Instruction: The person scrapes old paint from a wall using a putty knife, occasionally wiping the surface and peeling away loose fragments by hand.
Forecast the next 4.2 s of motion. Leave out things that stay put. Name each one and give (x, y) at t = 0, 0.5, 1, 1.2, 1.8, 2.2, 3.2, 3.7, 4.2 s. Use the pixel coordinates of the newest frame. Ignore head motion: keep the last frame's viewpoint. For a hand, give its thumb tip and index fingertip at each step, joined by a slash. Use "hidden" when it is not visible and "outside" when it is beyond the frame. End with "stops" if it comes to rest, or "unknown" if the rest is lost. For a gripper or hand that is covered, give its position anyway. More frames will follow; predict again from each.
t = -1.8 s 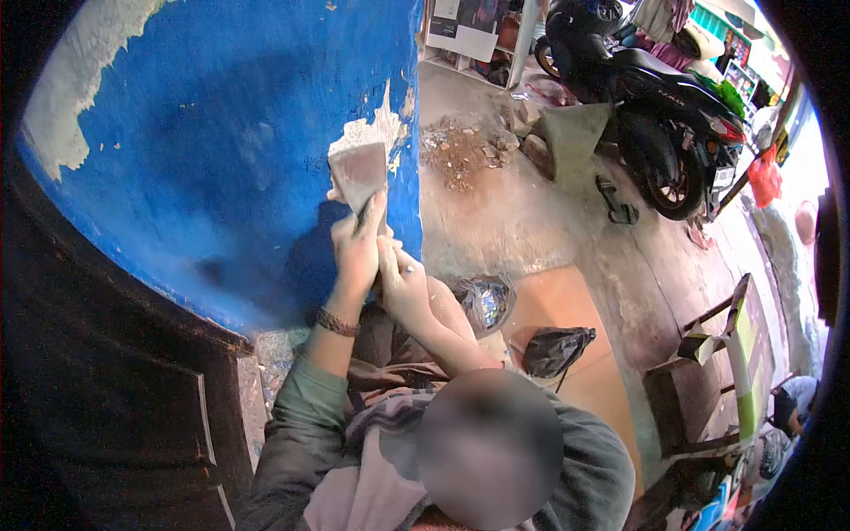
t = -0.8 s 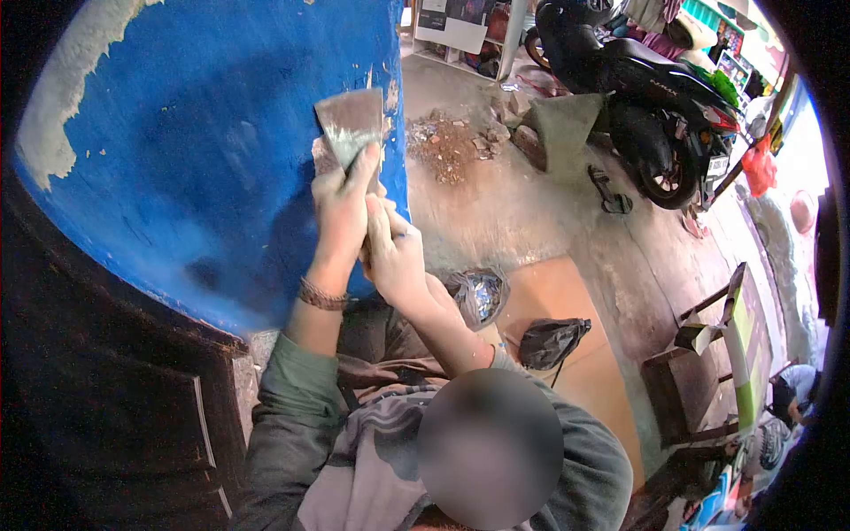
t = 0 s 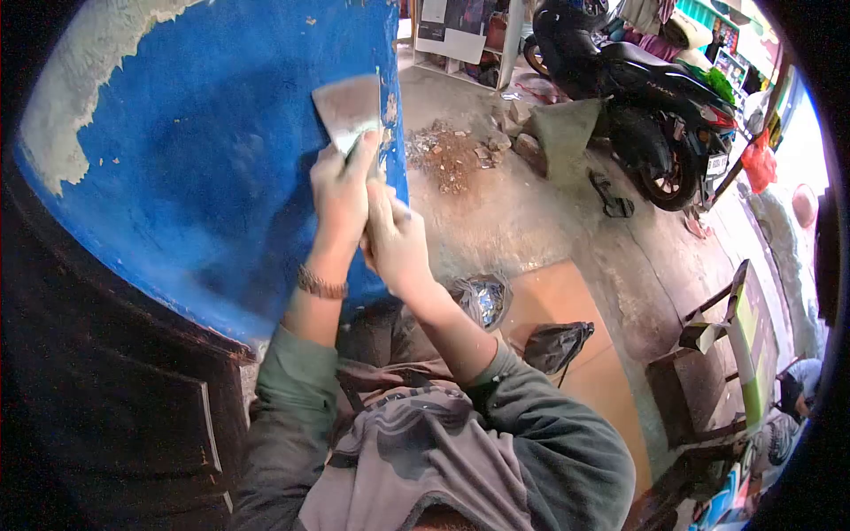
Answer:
metal putty knife with wooden handle: (353, 130) (355, 173) (352, 132) (356, 165) (354, 149) (354, 169) (363, 152) (370, 150) (393, 145)
left hand: (372, 136)/(380, 150) (371, 170)/(381, 188) (366, 136)/(374, 146) (371, 165)/(378, 172) (370, 156)/(377, 176) (371, 173)/(377, 189) (381, 159)/(386, 175) (387, 154)/(392, 173) (410, 150)/(415, 174)
right hand: (368, 199)/(352, 215) (373, 225)/(361, 236) (369, 197)/(355, 208) (374, 218)/(360, 231) (370, 211)/(356, 222) (369, 222)/(357, 238) (376, 212)/(364, 221) (384, 212)/(373, 214) (406, 204)/(385, 217)

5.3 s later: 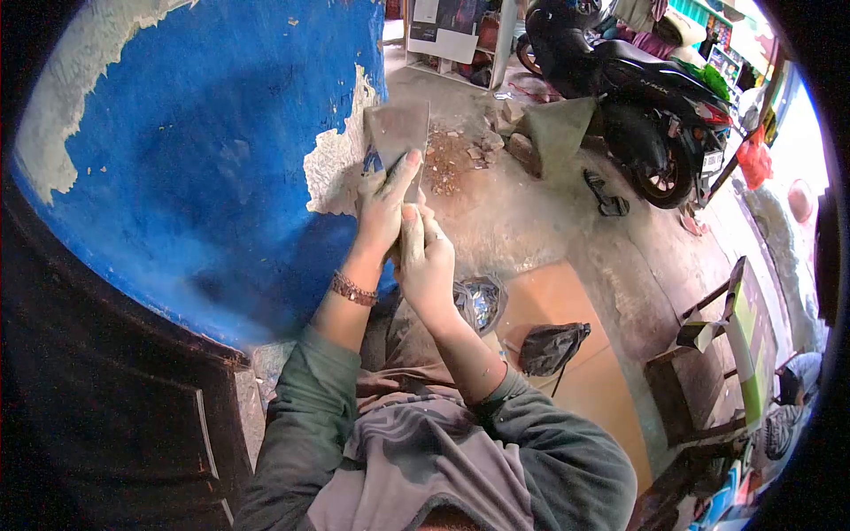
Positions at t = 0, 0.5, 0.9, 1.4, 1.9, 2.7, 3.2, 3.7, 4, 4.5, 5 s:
metal putty knife with wooden handle: (401, 150) (402, 137) (402, 140) (392, 121) (395, 120) (389, 116) (390, 101) (438, 200) (456, 224) (446, 235) (430, 245)
left hand: (414, 146)/(419, 168) (408, 137)/(417, 162) (412, 132)/(419, 156) (406, 125)/(412, 149) (405, 118)/(408, 144) (400, 114)/(406, 134) (400, 95)/(407, 115) (400, 227)/(402, 251) (378, 220)/(367, 214) (383, 242)/(386, 206) (356, 186)/(369, 149)
right hand: (413, 203)/(398, 210) (408, 204)/(398, 220) (408, 199)/(397, 218) (398, 190)/(377, 204) (401, 183)/(378, 202) (390, 184)/(377, 199) (393, 171)/(377, 184) (440, 256)/(438, 243) (455, 267)/(459, 251) (447, 282)/(447, 265) (437, 287)/(436, 271)

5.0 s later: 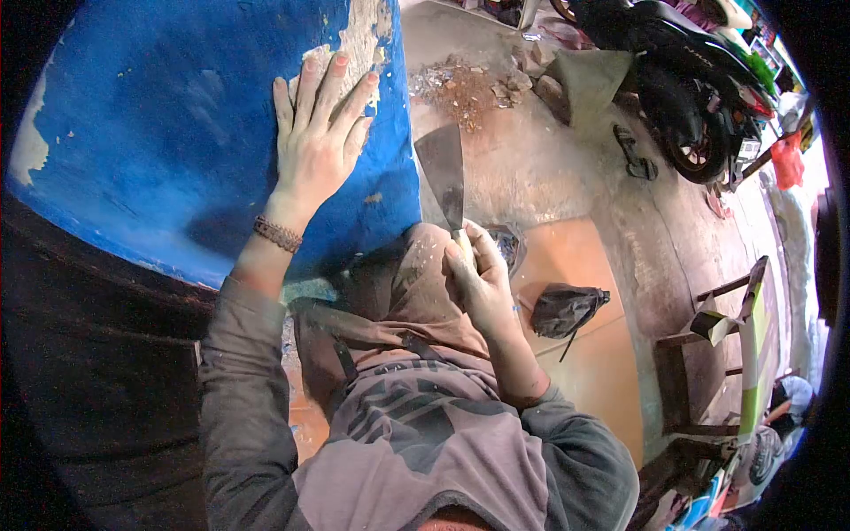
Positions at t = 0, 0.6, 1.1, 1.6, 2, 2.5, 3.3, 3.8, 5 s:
metal putty knife with wooden handle: (448, 190) (439, 191) (459, 145) (468, 103) (433, 65) (376, 45) (367, 34) (366, 62) (390, 88)
left hand: (359, 116)/(375, 70) (371, 150)/(370, 109) (377, 150)/(379, 99) (368, 189)/(360, 130) (493, 127)/(425, 67) (456, 110)/(394, 43) unknown
right hand: (452, 242)/(452, 221) (462, 247)/(468, 217) (503, 216)/(503, 175) (543, 180)/(543, 136) (490, 66)/(513, 9) outside outside outside (425, 178)/(410, 129)

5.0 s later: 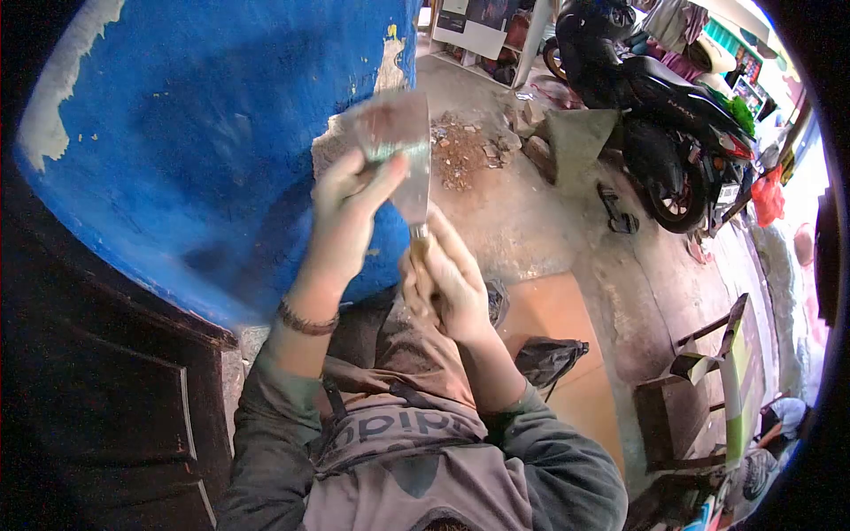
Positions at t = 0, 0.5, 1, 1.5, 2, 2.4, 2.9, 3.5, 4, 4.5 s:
metal putty knife with wooden handle: (405, 162) (427, 104) (433, 99) (441, 83) (438, 100) (436, 95) (437, 77) (440, 80) (434, 70) (439, 34)
left hand: (398, 153)/(403, 151) (427, 85)/(450, 125) (437, 82)/(452, 121) (446, 62)/(462, 104) (449, 78)/(461, 108) (447, 72)/(460, 112) (446, 52)/(458, 95) (449, 64)/(458, 97) (447, 46)/(458, 89) (451, 17)/(455, 68)
right hand: (429, 243)/(418, 197) (429, 171)/(442, 128) (425, 170)/(448, 128) (437, 154)/(453, 114) (437, 171)/(456, 129) (435, 170)/(449, 129) (429, 158)/(438, 120) (430, 156)/(451, 113) (432, 136)/(449, 97) (430, 107)/(445, 73)

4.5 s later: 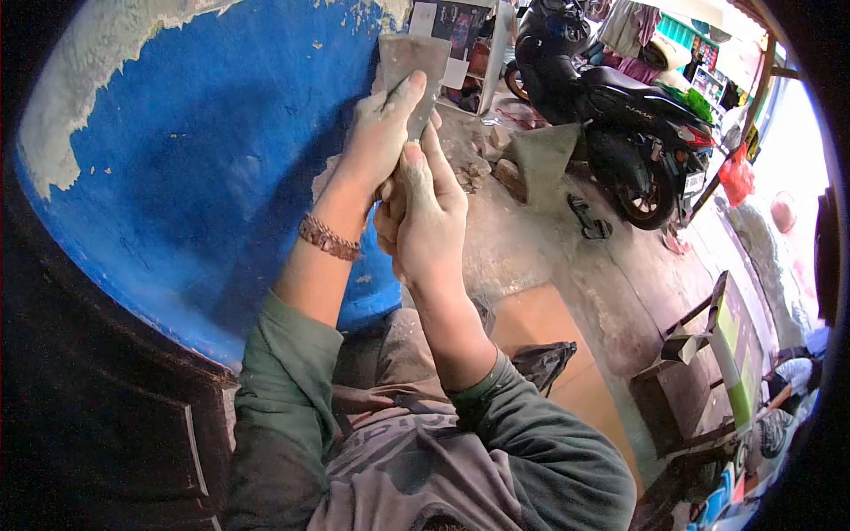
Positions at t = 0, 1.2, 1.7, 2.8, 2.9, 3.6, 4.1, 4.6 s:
metal putty knife with wooden handle: (414, 88) (413, 95) (421, 68) (411, 83) (411, 98) (374, 225) (351, 197) (346, 207)
left hand: (422, 74)/(428, 113) (425, 73)/(431, 109) (431, 58)/(435, 96) (422, 74)/(427, 110) (419, 92)/(427, 125) (356, 244)/(387, 242) (374, 209)/(387, 217) (360, 211)/(372, 216)
right hand: (412, 147)/(420, 118) (412, 153)/(421, 126) (415, 135)/(426, 108) (417, 146)/(421, 117) (422, 160)/(417, 132) (405, 281)/(388, 253) (394, 249)/(385, 223) (377, 257)/(371, 233)

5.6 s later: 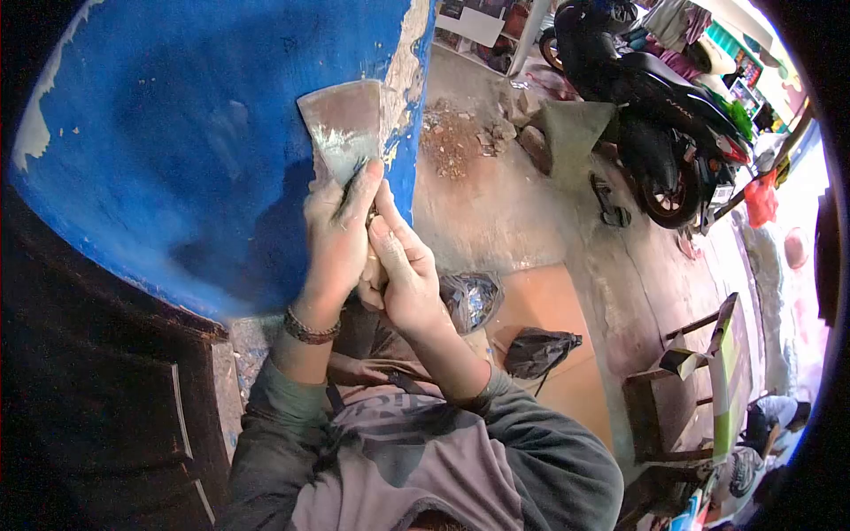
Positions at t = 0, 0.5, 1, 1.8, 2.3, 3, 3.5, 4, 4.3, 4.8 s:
metal putty knife with wooden handle: (349, 154) (341, 183) (340, 165) (355, 132) (346, 152) (347, 173) (345, 144) (348, 131) (350, 120) (352, 139)
left hand: (375, 164)/(383, 184) (362, 191)/(372, 197) (361, 180)/(363, 203) (379, 149)/(377, 169) (370, 164)/(376, 182) (366, 178)/(379, 184) (370, 157)/(377, 164) (373, 143)/(381, 158) (382, 136)/(386, 146) (381, 145)/(384, 151)
right hand: (382, 232)/(369, 196) (362, 241)/(365, 202) (367, 237)/(360, 195) (379, 203)/(375, 164) (374, 225)/(368, 186) (375, 233)/(370, 200) (379, 214)/(368, 179) (380, 204)/(374, 164) (383, 198)/(373, 157) (386, 202)/(379, 162)

